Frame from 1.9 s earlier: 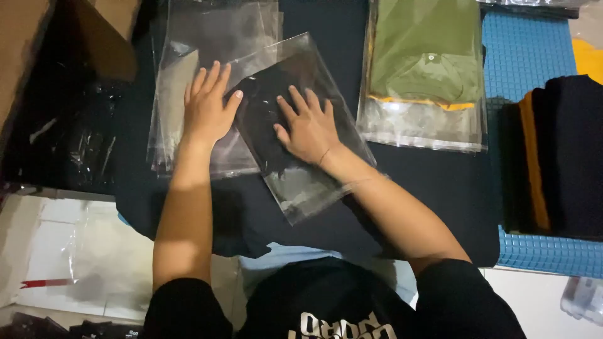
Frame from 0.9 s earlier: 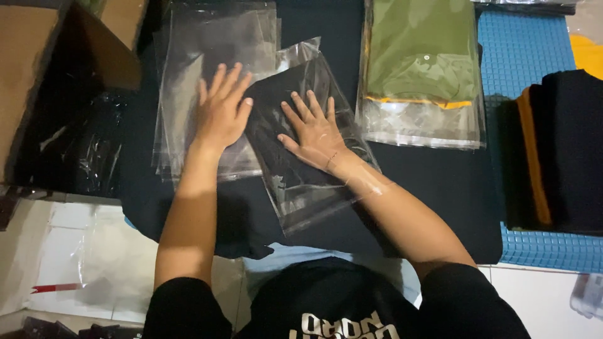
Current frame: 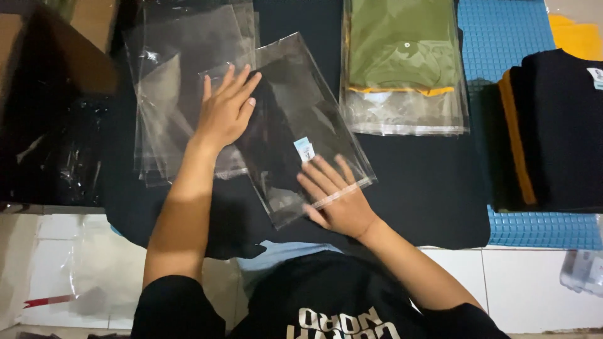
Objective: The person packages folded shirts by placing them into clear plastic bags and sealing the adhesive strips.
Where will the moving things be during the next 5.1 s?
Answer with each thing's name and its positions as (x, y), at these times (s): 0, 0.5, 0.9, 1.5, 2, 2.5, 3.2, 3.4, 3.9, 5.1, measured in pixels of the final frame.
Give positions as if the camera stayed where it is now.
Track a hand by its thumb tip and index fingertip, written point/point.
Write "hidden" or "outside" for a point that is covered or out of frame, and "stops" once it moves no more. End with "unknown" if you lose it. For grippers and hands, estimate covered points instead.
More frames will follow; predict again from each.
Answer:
clear plastic bag: (287, 127) (285, 116) (279, 114) (272, 120) (276, 120) (284, 114) (295, 126) (295, 136) (291, 144) (417, 46)
folded black shirt with tag: (283, 113) (280, 109) (277, 110) (271, 114) (276, 110) (285, 91) (292, 105) (292, 114) (288, 121) (420, 25)
left hand: (252, 98)/(260, 74) (277, 191)/(261, 159) (262, 193)/(262, 169) (298, 225)/(283, 231) (312, 200)/(295, 168) (306, 171)/(292, 143) (267, 203)/(267, 198) (266, 213)/(260, 217) (238, 159)/(227, 157) (368, 32)/(356, 15)
right hand: (303, 207)/(297, 178) (283, 204)/(277, 159) (349, 190)/(363, 189) (321, 188)/(318, 178) (328, 186)/(318, 184) (327, 188)/(316, 187) (337, 193)/(330, 181) (339, 205)/(327, 198) (358, 160)/(360, 151) (471, 33)/(487, 25)

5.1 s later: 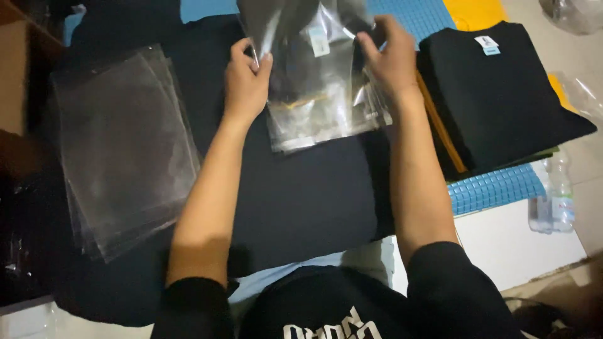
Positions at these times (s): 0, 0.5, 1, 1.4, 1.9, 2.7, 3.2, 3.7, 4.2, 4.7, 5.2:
folded black shirt with tag: (499, 94) (499, 94) (499, 94) (499, 94) (499, 94) (499, 94) (499, 94) (490, 90) (445, 139) (432, 143) (300, 180)
left hand: (266, 55)/(252, 41) (271, 68)/(254, 50) (271, 70)/(259, 51) (271, 71)/(266, 52) (270, 72)/(265, 54) (271, 66)/(268, 50) (374, 114)/(383, 100) (413, 173)/(424, 160) (404, 185)/(404, 166) (424, 177)/(407, 160) (236, 164)/(231, 139)
right hand: (359, 34)/(370, 24) (364, 54)/(375, 33) outside (268, 17)/outside (269, 12)/outside (352, 65)/(352, 58) (560, 156)/(568, 125) (543, 134)/(542, 122) (475, 137)/(477, 137) (477, 98)/(489, 94) (340, 189)/(339, 179)

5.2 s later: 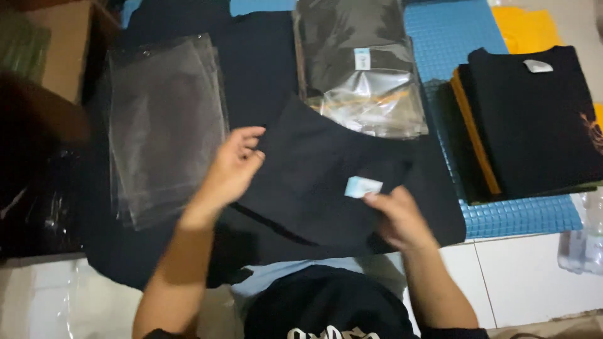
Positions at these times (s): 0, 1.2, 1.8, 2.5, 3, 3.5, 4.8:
folded black shirt with tag: (320, 179) (260, 156) (252, 159) (249, 153) (276, 159) (297, 186) (307, 184)
left hand: (261, 154)/(260, 130) (247, 207)/(237, 206) (269, 206)/(263, 206) (197, 207)/(206, 192) (169, 204)/(169, 206) (154, 197)/(161, 205) (169, 182)/(153, 183)
right hand: (359, 193)/(359, 183) (308, 175)/(319, 164) (279, 223)/(277, 175) (281, 197)/(282, 175) (313, 187)/(314, 174) (349, 222)/(349, 205) (362, 210)/(361, 199)

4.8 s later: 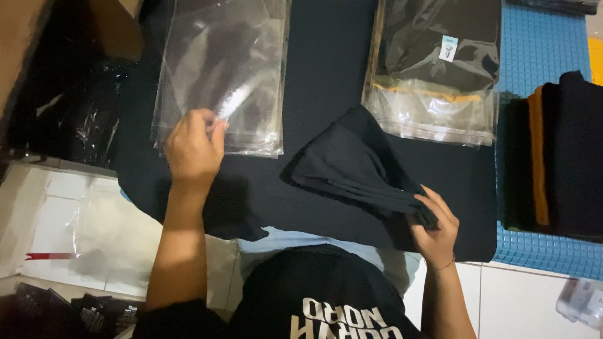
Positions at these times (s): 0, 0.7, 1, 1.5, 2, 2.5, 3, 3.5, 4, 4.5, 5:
folded black shirt with tag: (356, 165) (356, 164) (357, 164) (356, 167) (358, 165) (355, 164) (352, 167) (339, 197) (332, 156) (318, 136) (308, 128)
clear plastic bag: (224, 73) (219, 72) (233, 69) (245, 82) (244, 70) (245, 67) (253, 67) (264, 64) (282, 67) (291, 80) (300, 99)
left hand: (223, 124)/(210, 121) (185, 126)/(187, 138) (240, 151)/(242, 136) (266, 163)/(259, 136) (247, 135)/(249, 133) (240, 133)/(239, 130) (254, 129)/(226, 110) (230, 125)/(249, 102) (264, 135)/(275, 122) (308, 160)/(310, 139) (319, 190)/(298, 152)
right hand: (409, 205)/(411, 194) (409, 207)/(412, 195) (410, 207)/(412, 194) (409, 207)/(411, 196) (409, 207)/(411, 196) (407, 208)/(411, 197) (410, 218)/(414, 200) (412, 243)/(412, 222) (375, 206)/(386, 188) (353, 214)/(356, 178) (340, 176)/(347, 158)

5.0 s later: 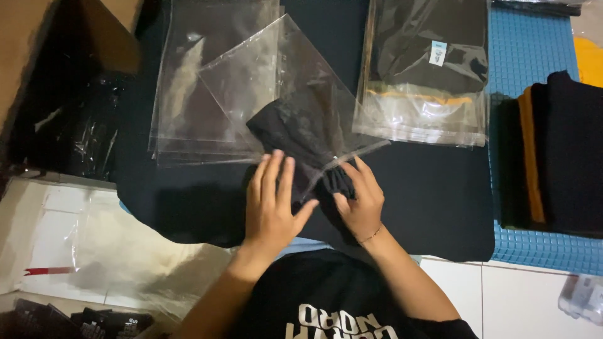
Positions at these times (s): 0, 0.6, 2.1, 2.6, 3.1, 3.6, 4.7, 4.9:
folded black shirt with tag: (301, 137) (286, 111) (277, 105) (267, 111) (260, 118) (262, 109) (265, 82) (268, 83)
clear plastic bag: (292, 108) (289, 108) (282, 105) (269, 102) (260, 107) (264, 107) (266, 103) (269, 105)
left hand: (315, 197)/(293, 160) (286, 185)/(288, 164) (312, 208)/(293, 163) (231, 175)/(236, 164) (319, 213)/(303, 182) (318, 192)/(297, 155) (300, 156)/(289, 125) (300, 167)/(289, 133)
right hand: (335, 183)/(342, 164) (318, 156)/(324, 118) (301, 166)/(293, 121) (341, 181)/(350, 172) (316, 164)/(311, 159) (316, 172)/(310, 167) stops

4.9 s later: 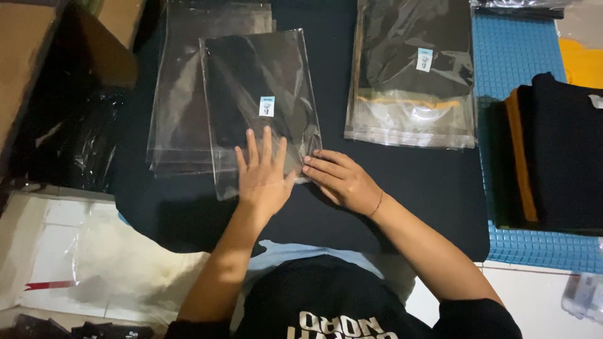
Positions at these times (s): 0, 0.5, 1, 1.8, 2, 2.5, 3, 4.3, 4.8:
folded black shirt with tag: (259, 92) (256, 92) (258, 90) (259, 91) (259, 93) (260, 91) (279, 73) (425, 38) (421, 42)
clear plastic bag: (261, 113) (262, 112) (263, 112) (264, 113) (265, 115) (267, 113) (286, 95) (424, 64) (416, 66)
left hand: (293, 172)/(282, 140) (256, 130)/(251, 120) (255, 81)/(249, 50) (252, 74)/(248, 51) (219, 67)/(206, 48) (216, 99)/(203, 77) (232, 69)/(224, 44) (378, 48)/(369, 19) (373, 49)/(367, 19)
right hand: (313, 178)/(304, 171) (304, 125)/(299, 103) (269, 59)/(276, 30) (274, 65)/(282, 36) (296, 60)/(311, 40) (305, 90)/(316, 79) (322, 61)/(327, 46) (580, 24)/outside (465, 20)/(481, 6)

